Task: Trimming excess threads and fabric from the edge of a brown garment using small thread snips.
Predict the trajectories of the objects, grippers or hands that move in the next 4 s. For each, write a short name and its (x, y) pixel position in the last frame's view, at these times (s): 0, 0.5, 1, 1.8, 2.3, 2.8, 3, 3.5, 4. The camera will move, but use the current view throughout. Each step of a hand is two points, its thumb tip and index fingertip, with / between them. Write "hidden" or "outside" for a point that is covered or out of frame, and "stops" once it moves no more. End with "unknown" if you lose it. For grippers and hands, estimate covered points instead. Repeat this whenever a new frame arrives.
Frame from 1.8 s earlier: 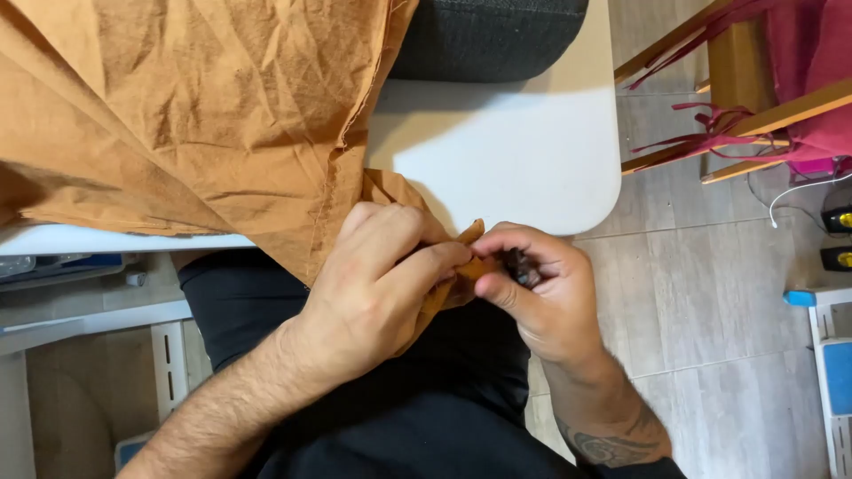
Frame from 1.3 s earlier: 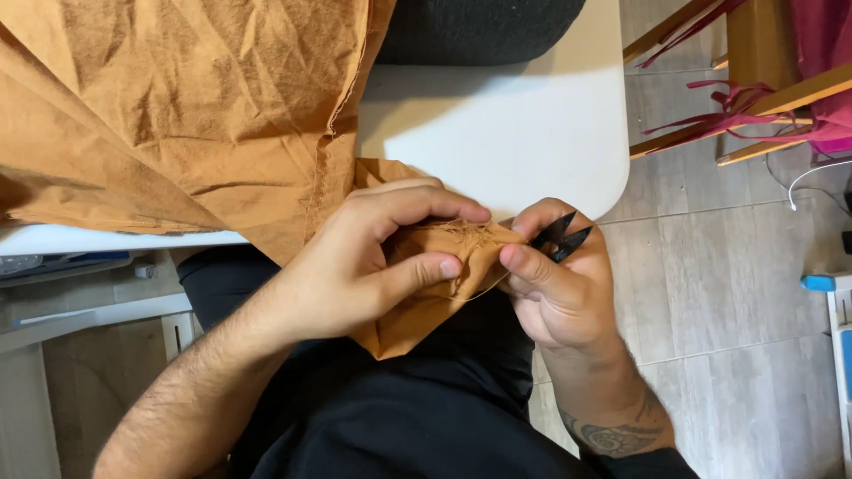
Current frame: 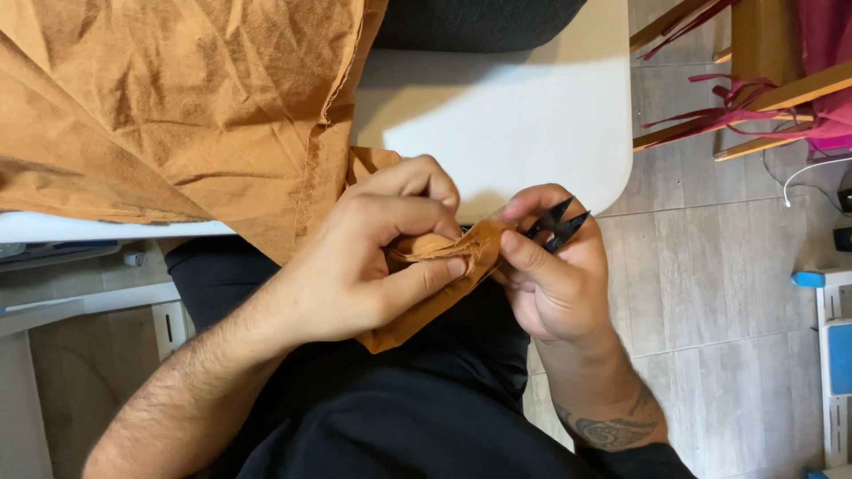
orange-brown garment: (224, 112) (229, 113) (231, 118) (238, 119) (249, 117) (247, 111) (240, 112) (242, 113) (252, 120)
black thread snips: (552, 228) (549, 237) (546, 232) (565, 247) (553, 347) (493, 442) (487, 442) (500, 343) (531, 337)
left hand: (470, 265)/(459, 260) (470, 247)/(450, 221) (475, 243)/(464, 219) (494, 227)/(490, 233) (510, 253)/(506, 249) (448, 329)/(444, 324) (442, 344)/(439, 335) (436, 334)/(432, 332) (450, 328)/(458, 322)
right hand: (504, 235)/(512, 216) (498, 243)/(512, 207) (496, 259)/(513, 215) (502, 261)/(530, 222) (504, 283)/(544, 299) (459, 352)/(485, 388) (431, 377)/(463, 389) (474, 374)/(469, 323) (483, 333)/(491, 326)

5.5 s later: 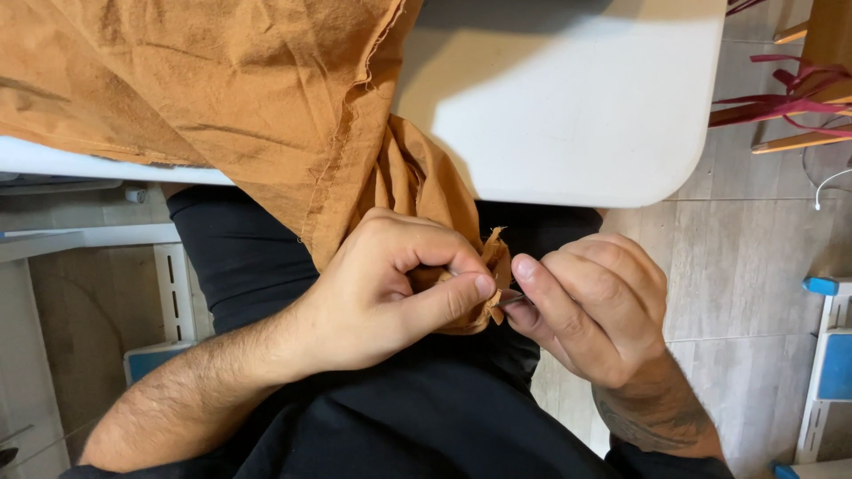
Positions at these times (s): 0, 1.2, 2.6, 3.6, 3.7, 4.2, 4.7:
orange-brown garment: (264, 87) (269, 93) (287, 73) (293, 81) stops
black thread snips: (516, 298) (571, 294) (569, 273) (536, 281) (536, 281) (534, 278) (526, 275)
left hand: (496, 282)/(479, 309) (483, 299)/(508, 299) (518, 274)/(519, 246) (511, 269)/(509, 251) (511, 269)/(509, 251) (507, 264)/(509, 250) (511, 271)/(504, 249)
right hand: (510, 299)/(521, 260) (550, 308)/(556, 257) (522, 265)/(542, 255) (522, 271)/(553, 252) (522, 271)/(553, 252) (518, 271)/(551, 250) (523, 268)/(538, 250)

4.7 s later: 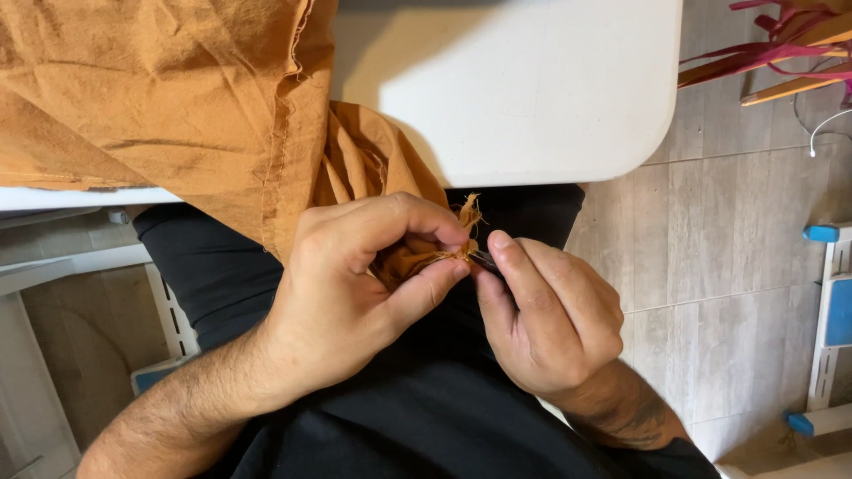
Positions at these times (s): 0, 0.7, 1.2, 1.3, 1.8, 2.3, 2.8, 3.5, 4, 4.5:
black thread snips: (490, 265) (543, 266) (548, 257) (558, 275) (544, 254) (551, 283) (513, 278) (512, 273) (493, 265) (556, 261)
left hand: (470, 264)/(460, 241) (473, 268)/(459, 244) (472, 251)/(475, 233) (471, 248)/(475, 222) (480, 260)/(502, 247) (471, 253)/(475, 247) (474, 254)/(480, 245) (477, 257)/(481, 245) (474, 257)/(450, 254) (475, 256)/(463, 257)
right hand: (486, 258)/(499, 237) (492, 251)/(533, 237) (498, 245)/(544, 230) (504, 274)/(566, 245) (499, 269)/(538, 226) (518, 277)/(552, 237) (500, 275)/(528, 251) (500, 270)/(526, 241) (495, 269)/(506, 248) (502, 251)/(538, 227)

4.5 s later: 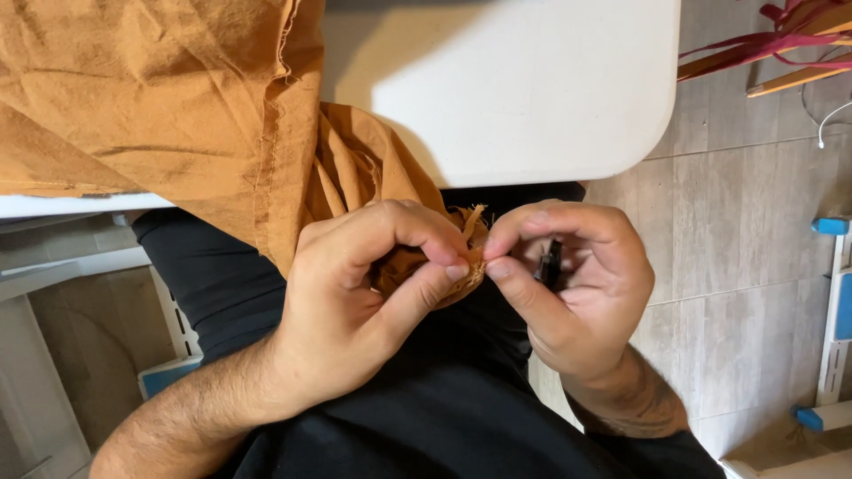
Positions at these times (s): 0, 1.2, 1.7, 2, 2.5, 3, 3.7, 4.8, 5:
orange-brown garment: (189, 90) (169, 89) (173, 92) (177, 95) (183, 95) (188, 98) (189, 96) (170, 89) (172, 90)
black thread snips: (550, 263) (539, 276) (520, 261) (519, 261) (518, 264) (522, 269) (534, 259) (515, 265) (509, 264)
left hand: (466, 260)/(453, 262) (457, 265)/(467, 259) (471, 275)/(475, 271) (482, 274)/(485, 272) (491, 277)/(489, 274) (498, 271)/(493, 272) (491, 274)/(494, 264) (441, 255)/(449, 265) (460, 269)/(458, 267)
right hand: (495, 254)/(531, 229) (491, 282)/(490, 248) (499, 281)/(508, 251) (488, 284)/(507, 256) (483, 280)/(532, 259) (484, 279)/(544, 267) (505, 282)/(522, 255) (495, 282)/(504, 248) (462, 269)/(502, 250)

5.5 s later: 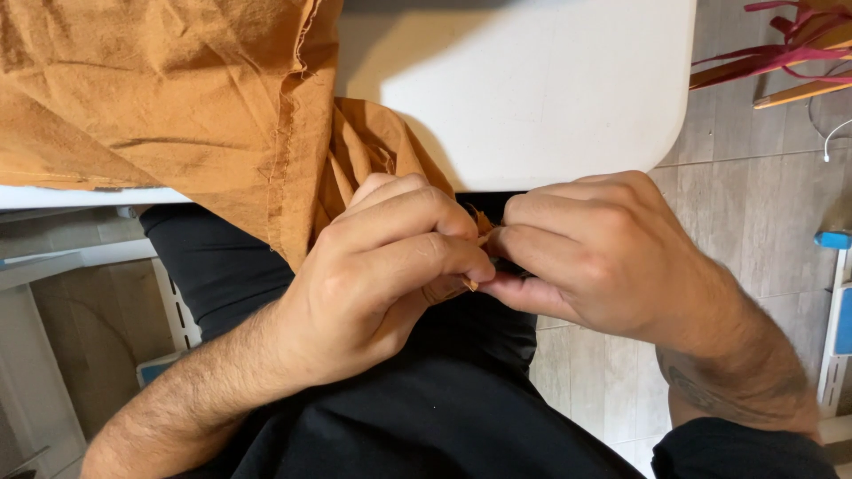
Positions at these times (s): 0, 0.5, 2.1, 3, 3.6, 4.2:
orange-brown garment: (205, 87) (205, 86) (92, 35) hidden outside hidden
black thread snips: (511, 269) (509, 272) (738, 210) outside hidden hidden
left hand: (484, 268)/(485, 271) (474, 247)/(481, 260) (319, 225)/(198, 142) outside outside unknown
right hand: (469, 263)/(533, 260) (476, 280)/(543, 264) (679, 168)/(667, 145) unknown

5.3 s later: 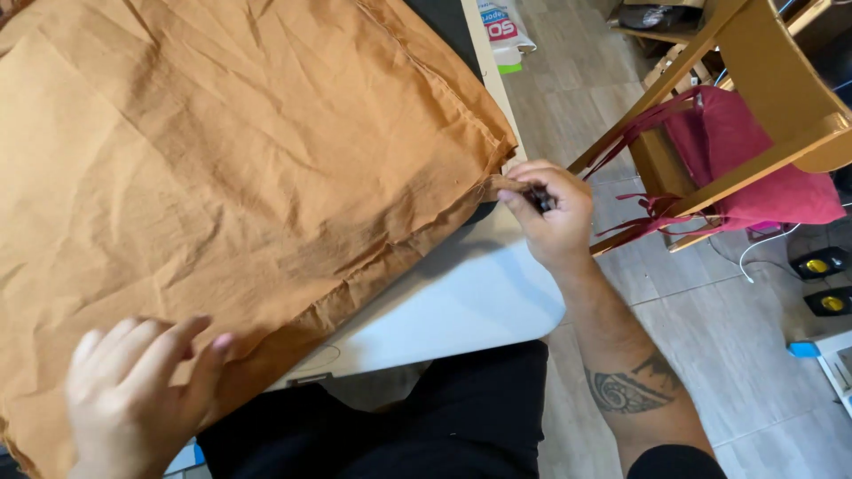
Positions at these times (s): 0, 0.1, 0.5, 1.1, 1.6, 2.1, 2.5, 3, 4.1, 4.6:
orange-brown garment: (213, 186) (209, 187) (191, 237) (264, 207) (224, 241) (200, 252) (218, 266) (216, 273) (287, 279) (303, 290)
black thread snips: (538, 198) (536, 244) (451, 390) (494, 282) (497, 315) (464, 329) (457, 343) (439, 360) (493, 332) (476, 383)
left hand: (226, 330)/(208, 325) (278, 320)/(257, 310) (422, 284)/(399, 240) (405, 230)/(395, 242) (316, 240)/(304, 278) (303, 256)/(297, 242) (413, 301)/(427, 299) (369, 284)/(375, 297) (462, 342)/(463, 345) (457, 337)/(461, 337)
right hand: (496, 191)/(509, 186) (493, 237)/(508, 234) (423, 364)/(448, 362) (471, 269)/(468, 262) (466, 293)/(467, 314) (431, 312)/(439, 326) (427, 324)/(432, 326) (426, 322)/(427, 334) (462, 324)/(466, 330) (480, 370)/(446, 376)

